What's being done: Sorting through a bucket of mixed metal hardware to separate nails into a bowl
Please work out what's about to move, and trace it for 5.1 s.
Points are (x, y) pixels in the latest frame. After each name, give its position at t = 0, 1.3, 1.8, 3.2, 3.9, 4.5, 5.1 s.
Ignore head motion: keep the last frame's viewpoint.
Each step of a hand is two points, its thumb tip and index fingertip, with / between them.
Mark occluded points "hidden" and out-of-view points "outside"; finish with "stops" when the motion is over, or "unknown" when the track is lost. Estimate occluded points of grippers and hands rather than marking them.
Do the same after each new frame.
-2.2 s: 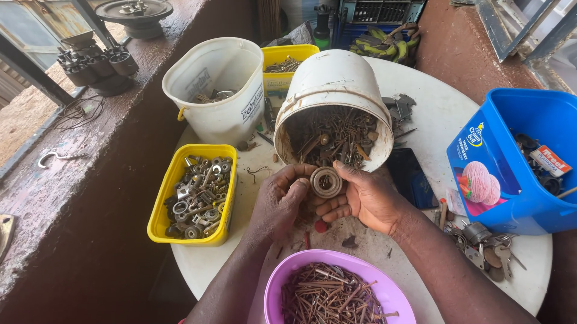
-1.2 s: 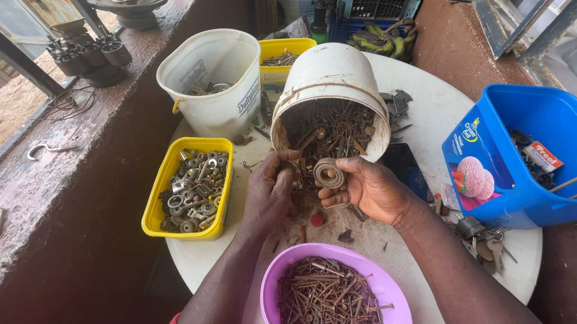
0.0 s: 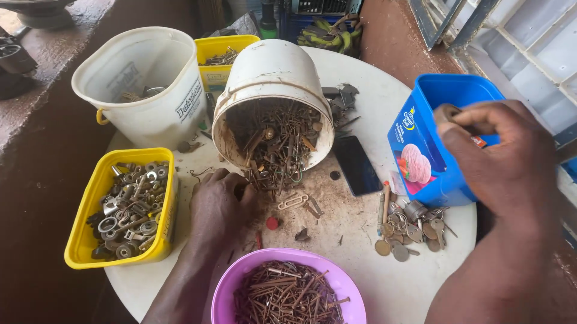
left hand: (248, 190)/(247, 189) (244, 185)/(245, 180) (243, 184)/(246, 181) (240, 168)/(247, 166) (258, 180)/(259, 162) (246, 177)/(251, 171) (246, 185)/(246, 183)
right hand: (443, 122)/(452, 125) (289, 179)/(272, 158) (282, 172)/(272, 171) (280, 178)/(274, 177) (346, 127)/(330, 117) (346, 153)/(335, 142) (274, 185)/(268, 185)

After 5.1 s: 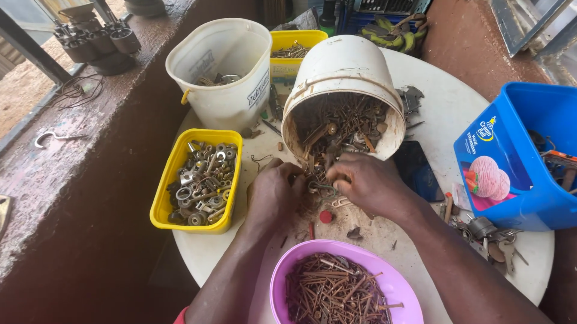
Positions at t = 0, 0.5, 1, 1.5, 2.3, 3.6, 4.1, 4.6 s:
small bunch of rusty nails: hidden hidden (351, 164) (350, 169) (365, 172) (342, 178) (354, 189) hidden
left hand: (303, 177)/(302, 175) (297, 177)/(305, 175) (313, 168)/(314, 169) (342, 201)/(339, 189) (276, 160)/(268, 140) (310, 181)/(315, 175) (309, 172)/(316, 167) (322, 257)/(329, 239)
right hand: (334, 180)/(327, 179) (345, 181)/(339, 182) (354, 154)/(345, 153) (357, 153)/(347, 152) (363, 149)/(350, 151) (344, 176)/(335, 167) (355, 200)/(342, 197) (361, 230)/(339, 230)

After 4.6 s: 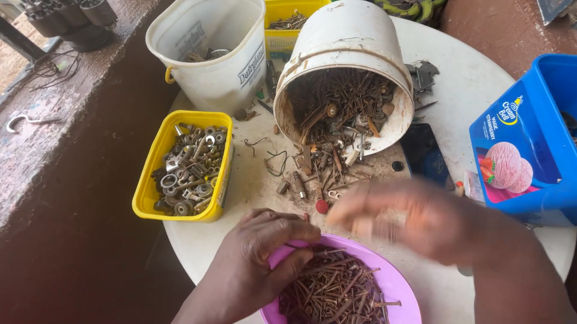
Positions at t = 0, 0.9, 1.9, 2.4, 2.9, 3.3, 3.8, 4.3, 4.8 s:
rusty hinge plate: hidden hidden hidden hidden (330, 128) (326, 129) (332, 135) (321, 131) (216, 147)
left hand: (312, 255)/(321, 236) (285, 185)/(284, 181) (221, 177)/(215, 167) (227, 176)/(223, 156) (341, 139)/(324, 142) (327, 141)/(326, 132) (320, 144)/(325, 137) (311, 148)/(318, 140) (305, 165)/(305, 148)
right hand: (355, 230)/(331, 227) (343, 179)/(331, 162) (348, 136)/(345, 126) (334, 137)/(323, 97) (340, 136)/(340, 125) (327, 152)/(333, 136) (333, 148)/(338, 141) (333, 133)/(339, 125) (229, 148)/(230, 139)

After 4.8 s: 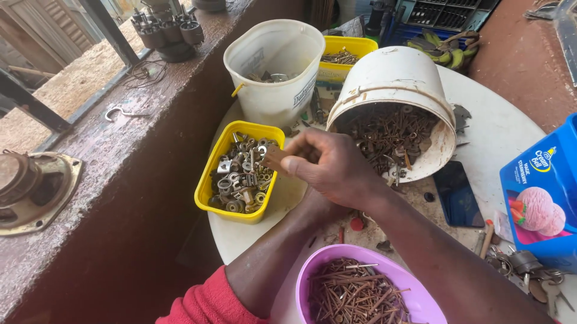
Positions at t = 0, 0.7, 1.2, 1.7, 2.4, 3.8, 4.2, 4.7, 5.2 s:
rusty hinge plate: (275, 159) (434, 167) hidden hidden hidden hidden hidden hidden hidden
left hand: (342, 186)/(343, 170) (339, 187)/(346, 173) (343, 183)/(352, 163) (342, 183)/(351, 172) (355, 195)/(352, 186) (328, 160)/(330, 151) (340, 168)/(344, 140) (354, 187)/(357, 148) (332, 173)/(343, 139)
right hand: (287, 161)/(287, 154) (443, 175)/(443, 170) (417, 184)/(411, 175) (370, 192)/(361, 192) (370, 227)/(369, 222) (364, 180)/(349, 170) (370, 181)/(359, 174) (361, 183)/(353, 165) (371, 178)/(363, 160)

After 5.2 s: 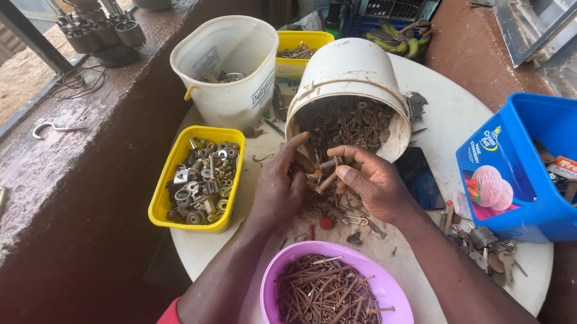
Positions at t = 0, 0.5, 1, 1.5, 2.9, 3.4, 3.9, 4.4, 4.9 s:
short dark bolt: (330, 164) (307, 158) hidden hidden hidden hidden hidden hidden hidden
long rusty bolt: (326, 183) (306, 181) (274, 167) hidden hidden hidden hidden hidden hidden
grey metal lock fitting: hidden hidden hidden hidden (324, 157) (330, 170) (335, 178) (331, 163) (329, 163)
left hand: (300, 168)/(307, 133) (312, 184)/(318, 157) (316, 177)/(317, 171) (299, 168)/(304, 148) (323, 168)/(324, 168) (314, 172)/(320, 170) (319, 172)/(323, 170) (326, 174)/(313, 178) (325, 170)/(313, 175)
right hand: (339, 170)/(329, 153) (318, 164)/(305, 148) (286, 151)/(273, 134) (508, 117)/(512, 97) (339, 151)/(334, 145) (336, 156)/(336, 147) (342, 161)/(337, 165) (340, 152)/(338, 143) (337, 154)/(332, 145)

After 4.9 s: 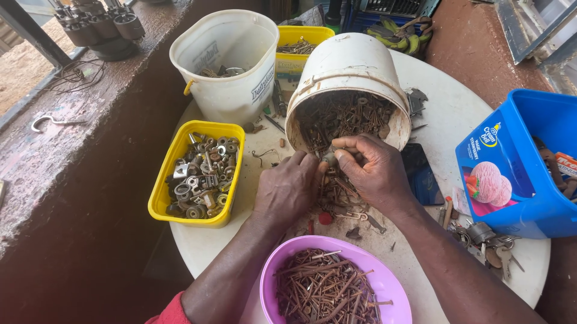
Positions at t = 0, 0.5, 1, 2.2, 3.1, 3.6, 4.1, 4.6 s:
grey metal lock fitting: (330, 157) (334, 157) (337, 164) (339, 156) (342, 157) (344, 159) hidden hidden
left hand: (326, 164)/(314, 169) (313, 158)/(316, 174) (325, 166)/(314, 183) (324, 160)/(329, 166) (337, 170)/(329, 157) (332, 173)/(329, 174) (302, 157)/(306, 153) (321, 178)/(320, 172)
right hand: (339, 148)/(334, 140) (329, 169)/(326, 132) (349, 160)/(330, 151) (348, 163)/(333, 132) (346, 167)/(335, 140) (357, 173)/(349, 134) unknown

